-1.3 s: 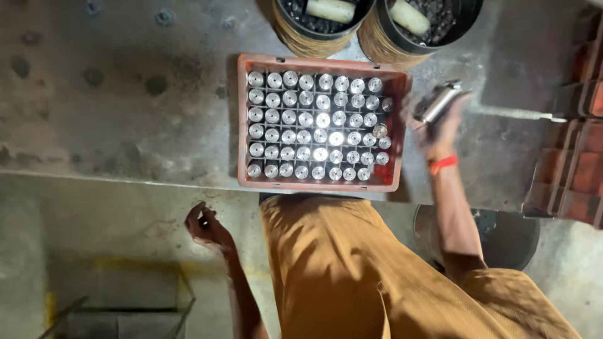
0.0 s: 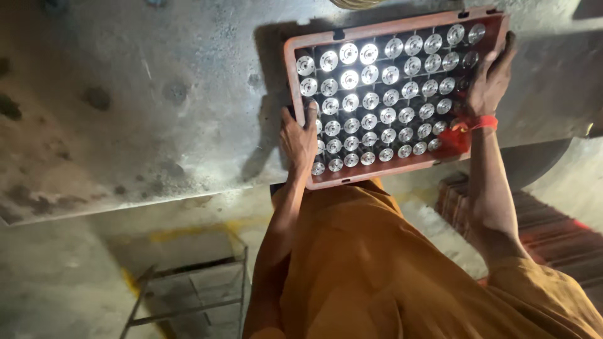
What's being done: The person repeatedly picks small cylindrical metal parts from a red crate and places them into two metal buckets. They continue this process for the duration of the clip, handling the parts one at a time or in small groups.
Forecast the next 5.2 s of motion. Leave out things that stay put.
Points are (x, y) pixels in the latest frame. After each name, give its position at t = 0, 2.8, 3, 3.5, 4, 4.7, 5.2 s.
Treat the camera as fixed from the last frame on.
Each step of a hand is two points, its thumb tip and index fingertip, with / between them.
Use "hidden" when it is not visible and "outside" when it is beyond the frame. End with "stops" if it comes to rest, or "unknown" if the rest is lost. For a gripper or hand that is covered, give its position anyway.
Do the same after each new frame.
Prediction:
handful of small dark metal discs: hidden hidden outside (363, 138) (375, 157) (374, 127) (413, 86)
left hand: (314, 104)/(288, 108) (285, 160)/(282, 157) (305, 159)/(304, 155) (328, 126)/(343, 116) (381, 164)/(372, 150) (381, 130)/(377, 120) outside

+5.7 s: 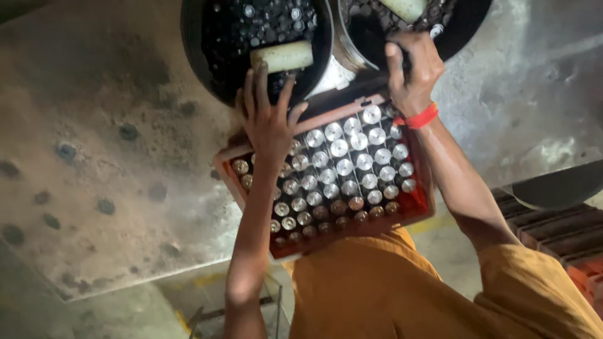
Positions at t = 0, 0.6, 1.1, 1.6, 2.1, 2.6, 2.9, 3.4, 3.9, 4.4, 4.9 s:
handful of small dark metal discs: (403, 60) (437, 69) (391, 131) (433, 83) (231, 225) (293, 236) (317, 226) (300, 236) (279, 264) (289, 246) (281, 249)
left hand: (308, 100)/(290, 75) (298, 123)/(315, 107) (300, 97)/(320, 93) (287, 95)/(289, 92) (219, 222)/(223, 213) (281, 229)/(287, 222) (301, 212)/(316, 202) (283, 233)/(290, 224) (262, 260)/(265, 248) (272, 238)/(279, 230) (269, 242)/(272, 235)
right hand: (399, 38)/(401, 37) (445, 52)/(440, 54) (384, 122)/(381, 120) (419, 63)/(415, 67) unknown

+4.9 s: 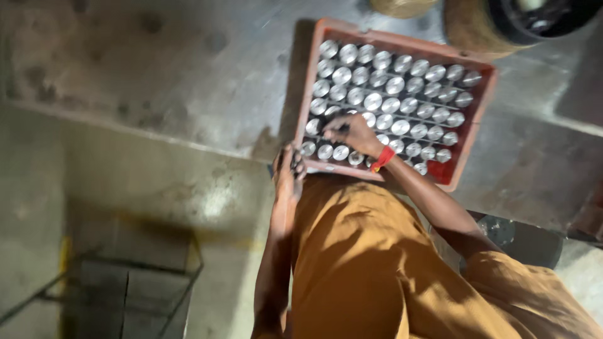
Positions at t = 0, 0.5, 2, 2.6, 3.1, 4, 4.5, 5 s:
handful of small dark metal discs: (295, 163) (302, 159) (305, 155) (306, 147) (307, 143) (312, 146) (305, 145) (301, 150)
left hand: (289, 148)/(293, 146) (300, 142)/(303, 129) (299, 140)/(306, 139) (297, 132)/(307, 125) (303, 130)/(305, 120) (311, 129)/(318, 136) (303, 129)/(311, 128) (297, 134)/(304, 133)
right hand: (326, 133)/(325, 129) (339, 113)/(332, 111) (318, 107)/(319, 103) (326, 104)/(327, 98) (316, 120)/(314, 112) (320, 127)/(314, 120) (334, 71)/(335, 65) (344, 44)/(348, 39)

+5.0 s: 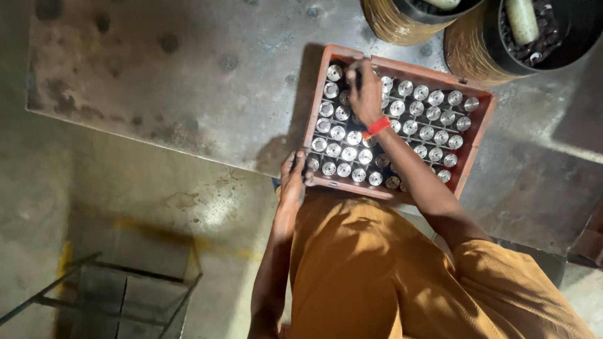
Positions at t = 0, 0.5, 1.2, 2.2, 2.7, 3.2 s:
left hand: (300, 152)/(308, 152) (292, 153)/(301, 150) (289, 163)/(298, 160) (309, 165)/(311, 162) (317, 157)/(320, 152) (314, 156)/(321, 148)
right hand: (349, 71)/(352, 67) (335, 67)/(336, 60) (335, 169)/(334, 165) (333, 148)/(336, 145) (339, 147)/(343, 134) (337, 132)/(336, 127)

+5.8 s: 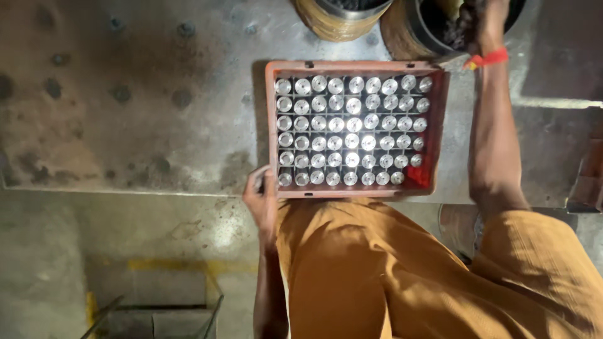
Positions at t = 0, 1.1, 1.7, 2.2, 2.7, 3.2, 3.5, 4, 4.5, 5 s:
handful of small dark metal discs: hidden (298, 171) (298, 156) (293, 165) (297, 173) (292, 187) (309, 183) (300, 183) (311, 181) (302, 183)
left hand: (270, 172)/(269, 166) (286, 156)/(294, 153) (294, 140)/(295, 136) (286, 149)/(290, 145) (296, 162)/(303, 165) (280, 172)/(293, 174) (301, 168)/(311, 159) (293, 170)/(303, 162) (314, 172)/(313, 164) (301, 167)/(306, 164)
right hand: outside (304, 102)/(307, 99) (302, 152)/(301, 144) (304, 80)/(309, 76) (317, 171)/(316, 162) (319, 177)/(321, 174) (316, 186)/(312, 173) (323, 164)/(323, 160) (319, 171)/(315, 164) (320, 140)/(321, 137)

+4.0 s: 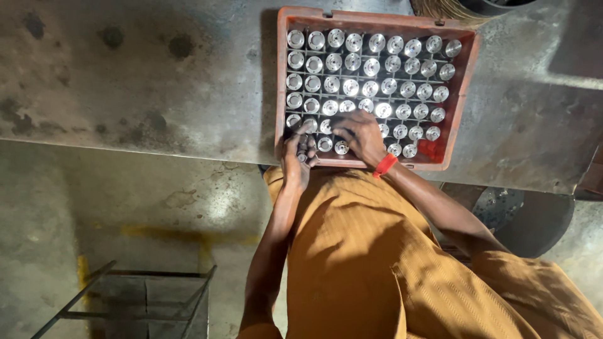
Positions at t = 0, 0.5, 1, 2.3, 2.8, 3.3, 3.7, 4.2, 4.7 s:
handful of small dark metal discs: (305, 149) (317, 148) (307, 149) (306, 130) (309, 132) (309, 136) (319, 143) (315, 154) (334, 168)
left hand: (299, 135)/(310, 128) (321, 138)/(320, 130) (308, 132)/(313, 130) (295, 116)/(308, 114) (313, 116)/(316, 107) (302, 120)/(305, 117) (320, 129)/(316, 108) (312, 144)/(316, 137) (334, 148)/(334, 131)
right hand: (331, 130)/(332, 125) (327, 136)/(323, 129) (330, 105)/(331, 102) (337, 70)/(339, 65) (325, 102)/(317, 93) (336, 35)/(342, 32) (331, 121)/(322, 106) (345, 154)/(345, 150) (342, 159)/(335, 145)

